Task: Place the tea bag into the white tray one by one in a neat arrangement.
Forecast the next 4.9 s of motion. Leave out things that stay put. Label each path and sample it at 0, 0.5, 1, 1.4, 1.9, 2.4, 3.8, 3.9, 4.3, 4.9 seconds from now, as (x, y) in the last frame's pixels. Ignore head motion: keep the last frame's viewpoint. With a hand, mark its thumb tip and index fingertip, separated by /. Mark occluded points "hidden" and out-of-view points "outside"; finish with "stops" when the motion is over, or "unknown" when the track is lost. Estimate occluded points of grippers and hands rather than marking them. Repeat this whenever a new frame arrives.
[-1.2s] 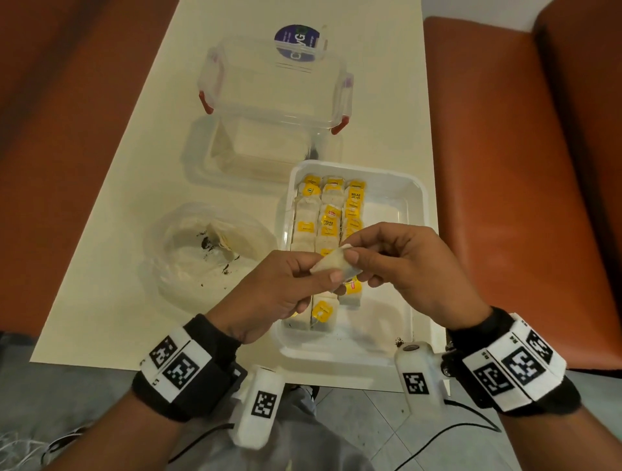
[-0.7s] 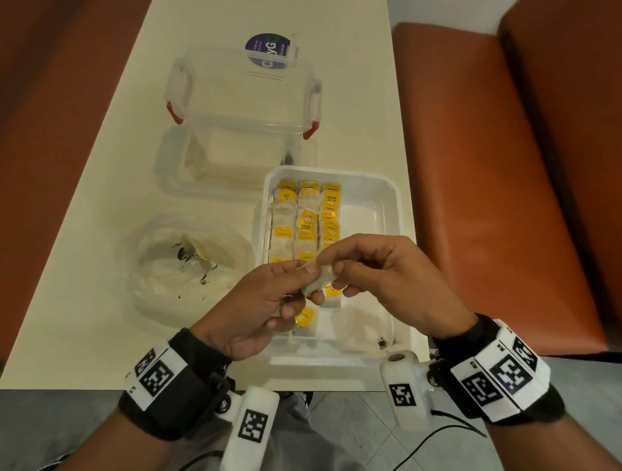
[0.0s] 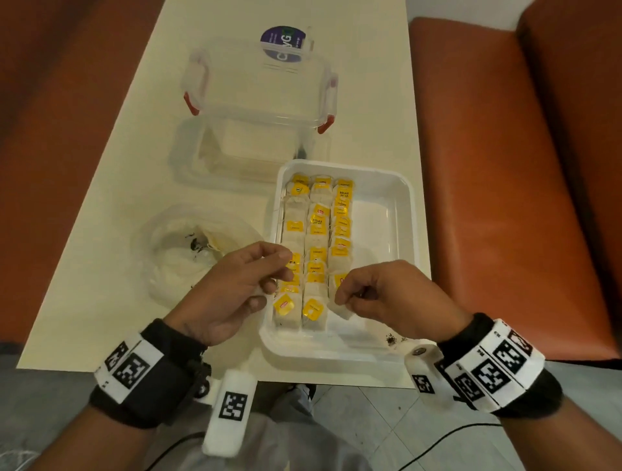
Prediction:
tea bag with yellow tag: (340, 304) (340, 297) (339, 294) hidden hidden hidden (339, 312) (339, 312) (352, 315) hidden
tea bag with yellow tag: hidden (250, 288) (250, 287) (271, 276) (324, 252) (345, 258) (355, 288) (367, 294) (379, 338) (343, 307)
left hand: (293, 255)/(293, 256) (269, 260)/(281, 243) (267, 263)/(279, 239) (278, 242)/(288, 224) (296, 235)/(319, 235) (325, 252)/(335, 247) (257, 280)/(252, 274) (296, 306)/(293, 293) (339, 331)/(353, 327) (336, 291)/(334, 289)
right hand: (346, 303)/(334, 300) (344, 295)/(338, 285) (346, 284)/(342, 279) (292, 284)/(300, 268) (320, 260)/(323, 252) (352, 256)/(346, 258) (355, 288)/(351, 284) (370, 290)/(366, 288) (380, 330)/(372, 326) (350, 297)/(338, 296)

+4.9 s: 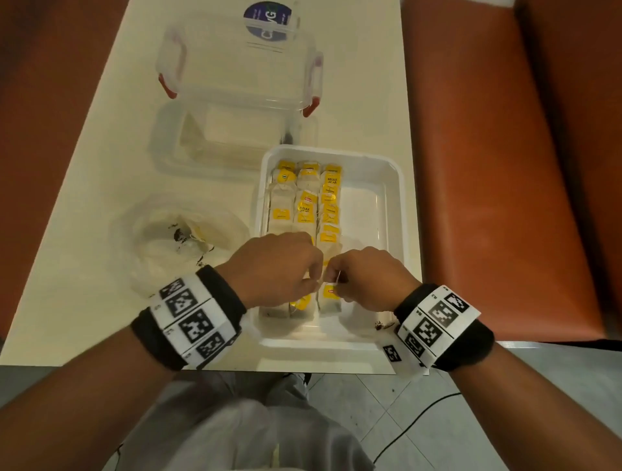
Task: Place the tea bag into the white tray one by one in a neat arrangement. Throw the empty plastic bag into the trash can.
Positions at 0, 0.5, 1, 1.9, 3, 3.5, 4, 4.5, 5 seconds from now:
tea bag with yellow tag: (198, 231) hidden hidden (216, 231) (327, 276) (329, 303) (327, 299) (313, 291) hidden
clear plastic bag: (180, 243) (180, 243) (180, 243) (180, 243) (180, 243) (180, 243) (180, 243) (180, 243) (142, 223)
left hand: (323, 280)/(320, 278) (185, 230)/(185, 229) (194, 238)/(209, 219) (221, 240)/(214, 199) (299, 283)/(301, 261) (236, 257)/(239, 249) (224, 255)/(228, 247) (134, 237)/(95, 221) (112, 234)/(106, 229)
right hand: (338, 285)/(325, 284) (332, 287)/(336, 278) (229, 248)/(228, 238) (215, 221)/(220, 198) (340, 272)/(341, 270) (340, 296)/(337, 294) (339, 293)/(340, 284) (248, 223)/(261, 210) (229, 192)/(198, 174)

